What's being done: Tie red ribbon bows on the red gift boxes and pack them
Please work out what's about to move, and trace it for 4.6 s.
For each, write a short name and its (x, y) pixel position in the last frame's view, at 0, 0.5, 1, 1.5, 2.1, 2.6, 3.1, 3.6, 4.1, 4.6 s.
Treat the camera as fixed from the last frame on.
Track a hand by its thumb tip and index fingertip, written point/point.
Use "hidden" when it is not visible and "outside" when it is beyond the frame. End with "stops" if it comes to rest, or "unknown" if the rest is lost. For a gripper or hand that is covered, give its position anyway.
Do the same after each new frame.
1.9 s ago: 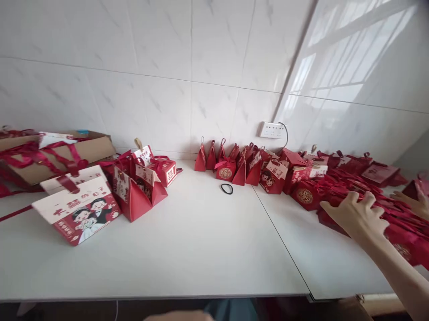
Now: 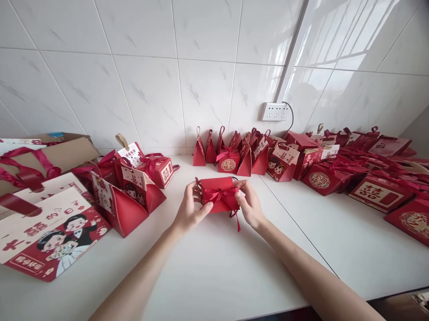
red gift box with ribbon bow: (219, 194) (217, 195) (217, 194) (218, 197) (219, 197) (220, 197) (222, 192) (226, 192) (228, 192) (239, 177)
left hand: (212, 202)/(202, 186) (209, 195)/(203, 201) (204, 193)/(201, 202) (204, 193)/(198, 203) (206, 193)/(205, 180) (206, 194)/(205, 181) (207, 196)/(206, 196) (220, 210)/(222, 210) (221, 212)/(224, 212) (211, 213)/(214, 201)
right hand: (236, 191)/(235, 192) (228, 192)/(235, 195) (230, 188)/(236, 197) (228, 201)/(232, 181) (222, 214)/(229, 175) (221, 215)/(230, 175) (221, 210)/(234, 174) (224, 210)/(244, 174) (224, 212)/(246, 175) (247, 177)/(231, 176)

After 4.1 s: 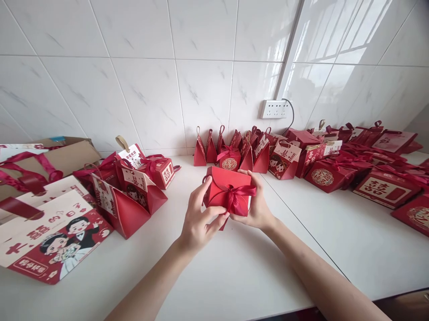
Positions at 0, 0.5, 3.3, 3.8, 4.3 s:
red gift box with ribbon bow: (229, 191) (240, 175) hidden hidden hidden
red gift box with ribbon bow and gold print: (416, 215) (416, 215) (416, 215) outside (219, 195)
left hand: (223, 211)/(226, 211) (213, 212)/(215, 200) unknown
right hand: (226, 211)/(247, 173) (248, 176)/(232, 175) outside (406, 214)/outside (230, 211)/(227, 174)

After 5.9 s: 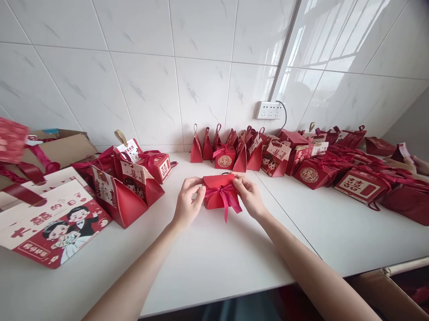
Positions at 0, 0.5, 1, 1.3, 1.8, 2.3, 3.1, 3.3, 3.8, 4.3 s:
left hand: (204, 187)/(207, 195) (221, 200)/(201, 182) (210, 194)/(203, 178) (209, 195)/(203, 186) (207, 188)/(205, 197) (217, 197)/(202, 183) (207, 193)/(206, 181) (203, 192)/(204, 181) (208, 192)/(207, 191) (224, 209)/(228, 213)
right hand: (235, 179)/(237, 190) (223, 194)/(228, 184) (230, 191)/(234, 185) (234, 187)/(234, 191) (235, 181)/(240, 192) (220, 210)/(228, 171) (222, 205)/(231, 171) (221, 205)/(231, 171) (221, 205)/(233, 171) (217, 212)/(243, 176)

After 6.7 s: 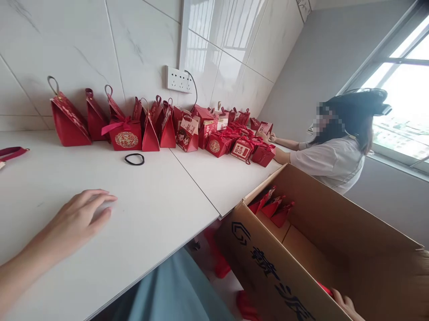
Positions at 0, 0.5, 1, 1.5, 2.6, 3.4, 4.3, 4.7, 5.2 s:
red gift box with gold emblem, ribbon and cord handle: (218, 144) (218, 144) (218, 144) (213, 148) (73, 198) (92, 188) (90, 187) (91, 180) (89, 180)
left hand: (108, 209)/(115, 201) (106, 208)/(114, 203) (105, 211)/(115, 205) (103, 211)/(114, 206) (7, 184)/(42, 192) (76, 197)/(60, 170) (88, 200)/(56, 164) (71, 190)/(59, 202) (58, 189)/(57, 202)

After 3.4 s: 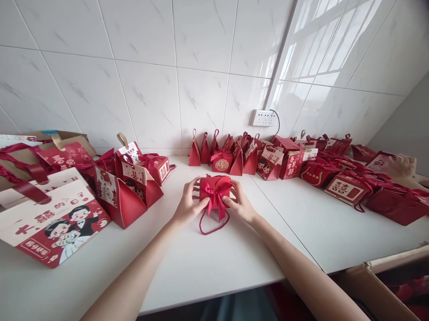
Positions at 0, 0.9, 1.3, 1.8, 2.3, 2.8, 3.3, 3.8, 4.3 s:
left hand: (209, 197)/(202, 178) (212, 200)/(199, 174) (206, 192)/(198, 197) (203, 189)/(198, 197) (203, 188)/(202, 194) (200, 185)/(199, 191) (199, 184)/(196, 193) stops
right hand: (223, 195)/(225, 183) (218, 201)/(221, 180) (223, 191)/(226, 192) (227, 187)/(230, 194) (225, 190)/(231, 193) (223, 195)/(232, 195) (221, 203)/(232, 209) (220, 203)/(230, 207) (224, 199)/(232, 204)

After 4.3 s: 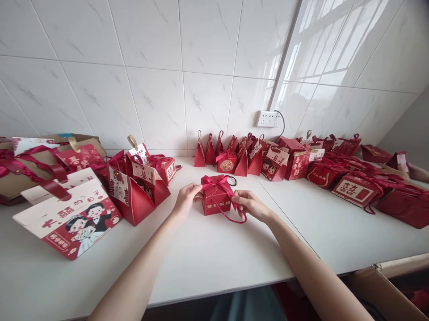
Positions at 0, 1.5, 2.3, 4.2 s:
red gift box with gold emblem, ribbon and cord handle: (217, 195) (217, 203) (218, 204) (223, 215)
left hand: (205, 186)/(202, 193) (166, 179)/(165, 184) (174, 181)/(169, 189) (194, 191)/(194, 195)
right hand: (230, 200)/(238, 205) (275, 179)/(277, 183) (278, 176)/(277, 180) (265, 182)/(266, 190)

